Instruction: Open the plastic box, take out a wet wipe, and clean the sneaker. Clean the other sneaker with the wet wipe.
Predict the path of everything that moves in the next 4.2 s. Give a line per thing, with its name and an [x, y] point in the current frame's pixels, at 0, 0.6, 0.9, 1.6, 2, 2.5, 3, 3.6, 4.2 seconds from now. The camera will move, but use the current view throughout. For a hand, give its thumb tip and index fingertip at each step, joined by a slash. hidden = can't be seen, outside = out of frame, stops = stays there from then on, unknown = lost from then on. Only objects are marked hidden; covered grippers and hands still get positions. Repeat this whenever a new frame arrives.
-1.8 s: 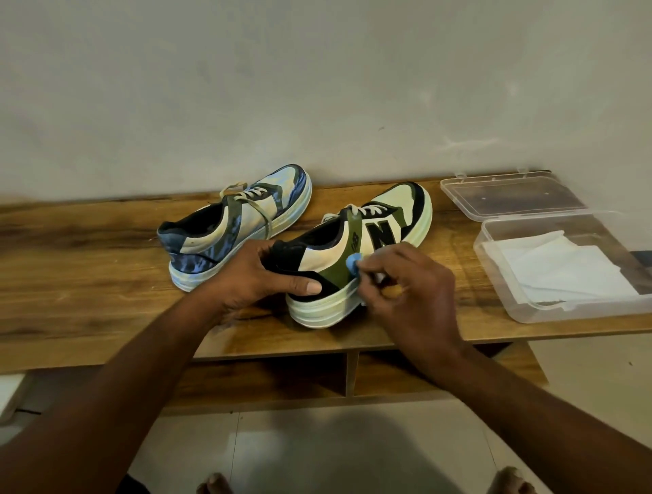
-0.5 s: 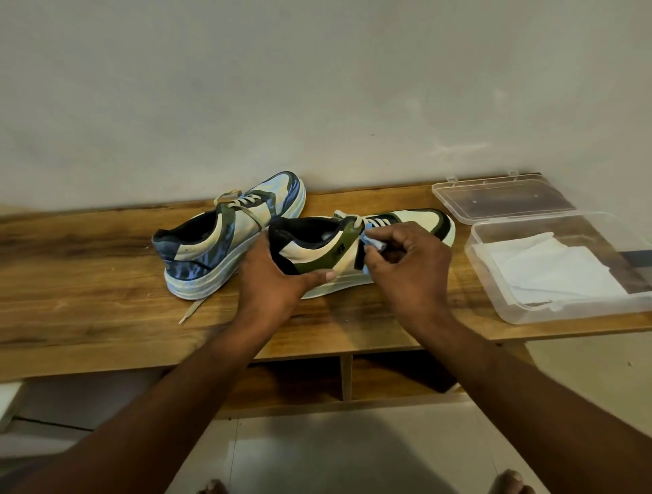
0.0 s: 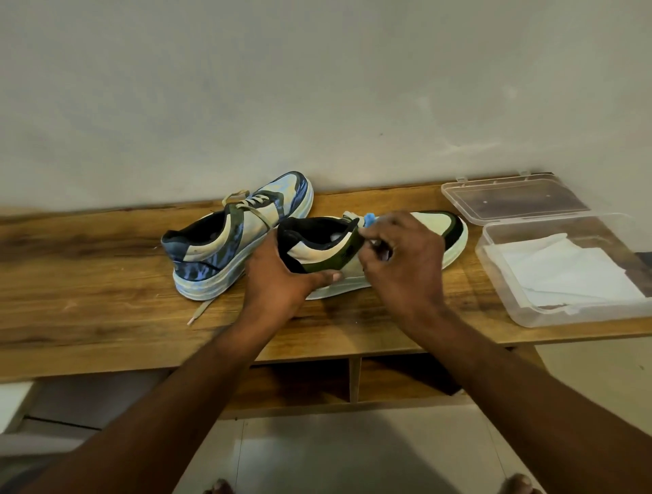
green, cream and black sneaker: [359, 253] [353, 251] [352, 249] [352, 250] [355, 252] [352, 252] [358, 255] [371, 259] [409, 220]
crumpled blue-stained wet wipe: [371, 223] [431, 243] [375, 280] [410, 267] [438, 231] [421, 240] [407, 242] [438, 222] [311, 225]
left hand: [342, 274]/[308, 228] [320, 273]/[290, 226] [319, 273]/[290, 227] [311, 274]/[290, 223] [310, 277]/[293, 223] [314, 276]/[292, 222] [323, 285]/[293, 231] [396, 328]/[353, 279] [403, 299]/[389, 271]
right hand: [368, 246]/[363, 229] [429, 250]/[438, 234] [381, 281]/[379, 276] [413, 268]/[412, 260] [441, 238]/[437, 224] [425, 247]/[418, 234] [411, 254]/[402, 244] [445, 214]/[436, 195] [309, 226]/[314, 212]

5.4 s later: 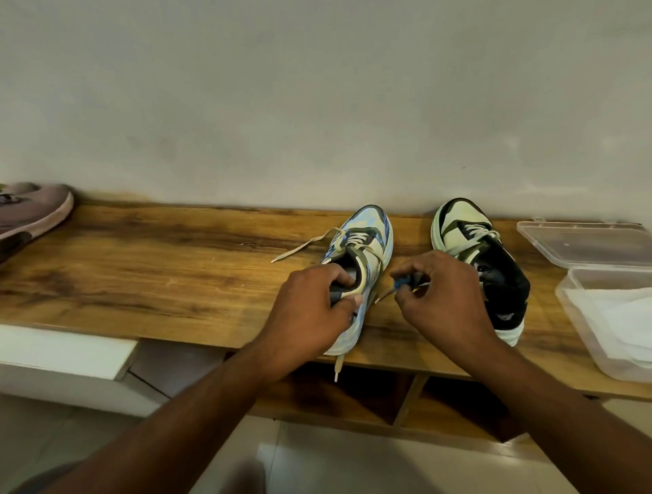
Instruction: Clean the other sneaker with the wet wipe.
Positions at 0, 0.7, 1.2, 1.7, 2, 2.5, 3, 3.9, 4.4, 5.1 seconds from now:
crumpled blue-stained wet wipe: [403, 282] [369, 274] [368, 262] [360, 255] [330, 291] [333, 284] [335, 280] [328, 272] [331, 260] [325, 271]
left hand: [359, 292]/[355, 278] [348, 316]/[309, 257] [339, 296]/[330, 278] [325, 283]/[325, 276] [325, 280]/[324, 276] [324, 279]/[325, 276] [321, 280]/[322, 276] [319, 286]/[319, 280] stops
right hand: [400, 287]/[390, 274] [359, 281]/[363, 259] [366, 267]/[371, 249] [366, 262]/[361, 245] [338, 297]/[332, 282] [339, 297]/[335, 284] [342, 296]/[337, 282] [338, 280]/[331, 269] [344, 269]/[336, 256] [335, 279]/[329, 267]

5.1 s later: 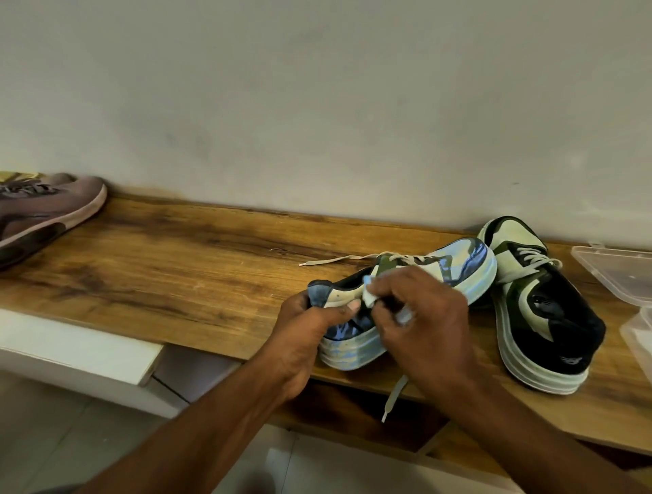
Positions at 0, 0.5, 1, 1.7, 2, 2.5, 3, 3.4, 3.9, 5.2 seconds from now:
green and cream sneaker with blue smears: [400, 293] [395, 286] [396, 287] [392, 287] [392, 285] [392, 283] [384, 278] [385, 279] [391, 275] [382, 284]
crumpled blue-stained wet wipe: [369, 292] [346, 309] [344, 315] [388, 283] [333, 317] [346, 303] [382, 277] [403, 269] [403, 270] [420, 262]
left hand: [358, 309]/[353, 300] [341, 295]/[345, 294] [340, 293]/[343, 294] [334, 285]/[341, 281] [332, 281]/[338, 284] [332, 282]/[339, 281] [324, 274]/[331, 275] [341, 278]/[291, 231] [377, 325]/[382, 267] [356, 331]/[365, 275]
right hand: [379, 301]/[374, 289] [354, 324]/[351, 309] [347, 337]/[339, 327] [396, 297]/[391, 285] [339, 338]/[333, 333] [358, 327]/[351, 312] [392, 296]/[385, 284] [415, 281]/[407, 272] [395, 288]/[400, 279] [433, 270]/[422, 253]

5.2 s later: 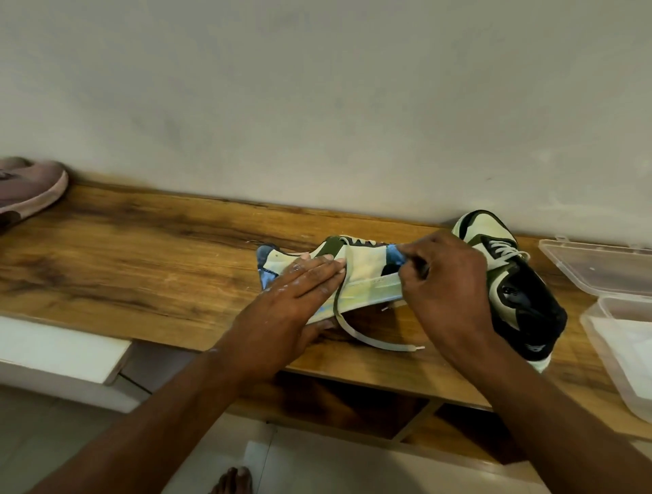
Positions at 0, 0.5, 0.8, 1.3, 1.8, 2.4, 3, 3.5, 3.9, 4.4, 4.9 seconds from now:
green and cream sneaker with blue smears: [359, 277] [359, 278] [357, 278] [358, 279] [358, 279] [358, 280] [355, 278] [354, 273] [343, 281] [339, 283] [331, 296]
crumpled blue-stained wet wipe: [396, 255] [413, 254] [385, 255] [369, 265] [378, 256] [382, 258] [386, 259] [417, 252] [397, 278] [406, 263] [393, 290]
left hand: [333, 324]/[343, 267] [333, 324]/[344, 270] [332, 324]/[342, 268] [332, 326]/[342, 272] [333, 325]/[344, 273] [329, 326]/[342, 276] [321, 324]/[339, 269] [317, 317]/[334, 264] [352, 309]/[336, 252] [347, 317]/[364, 268] [345, 328]/[357, 298]
right hand: [409, 262]/[398, 246] [423, 263]/[416, 252] [383, 279]/[377, 268] [373, 275]/[372, 261] [388, 261]/[377, 254] [359, 278]/[351, 278] [399, 266]/[392, 258] [430, 256]/[422, 251] [409, 279]/[402, 276] [418, 266]/[414, 259] [402, 291]/[393, 287]

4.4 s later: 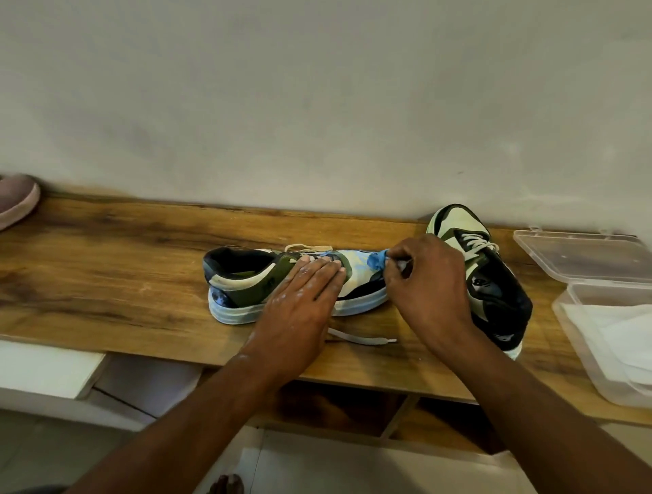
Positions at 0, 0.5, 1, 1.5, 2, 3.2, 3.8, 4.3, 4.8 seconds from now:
green and cream sneaker with blue smears: [314, 283] [305, 297] [301, 299] [297, 296] [297, 297] [298, 290] stops
crumpled blue-stained wet wipe: [379, 261] [367, 287] [360, 284] hidden hidden [364, 300] [387, 309] [384, 291] [384, 295]
left hand: [324, 317]/[337, 268] [320, 328]/[331, 298] [321, 326]/[324, 291] [320, 323]/[322, 296] [320, 324]/[322, 300] [315, 320]/[317, 292] [316, 320]/[319, 295] [317, 320]/[319, 296] [310, 323]/[320, 298]
right hand: [391, 263]/[387, 256] [375, 288]/[367, 285] [367, 282]/[364, 284] [344, 286]/[340, 290] [332, 291]/[327, 296] [371, 315]/[365, 302] [389, 322]/[394, 323] [385, 310]/[387, 310] [391, 309]/[388, 302]

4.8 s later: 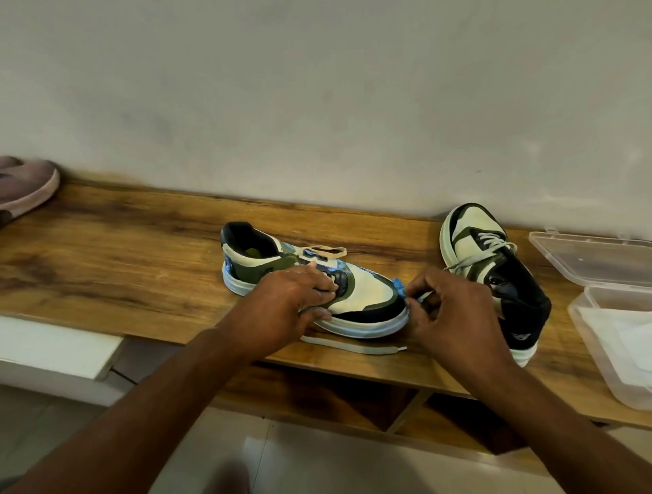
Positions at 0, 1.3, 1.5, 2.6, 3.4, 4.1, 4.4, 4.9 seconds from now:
green and cream sneaker with blue smears: [316, 283] [326, 280] [322, 279] [333, 280] [341, 282] [359, 279] [365, 275] [370, 272]
crumpled blue-stained wet wipe: [400, 289] [390, 306] [369, 324] [395, 335] [380, 336] [371, 311] [349, 316] [336, 327]
left hand: [325, 315]/[336, 290] [363, 337]/[367, 321] [358, 336]/[365, 324] [355, 339]/[362, 323] [332, 342]/[333, 276] [341, 358]/[334, 275] [345, 356]/[337, 273] [338, 354]/[344, 291]
right hand: [407, 304]/[405, 297] [399, 307]/[388, 296] [377, 335]/[362, 334] [399, 351]/[402, 351] [387, 347]/[382, 343] [372, 325]/[369, 300] [349, 348]/[338, 325] [341, 356]/[330, 344]

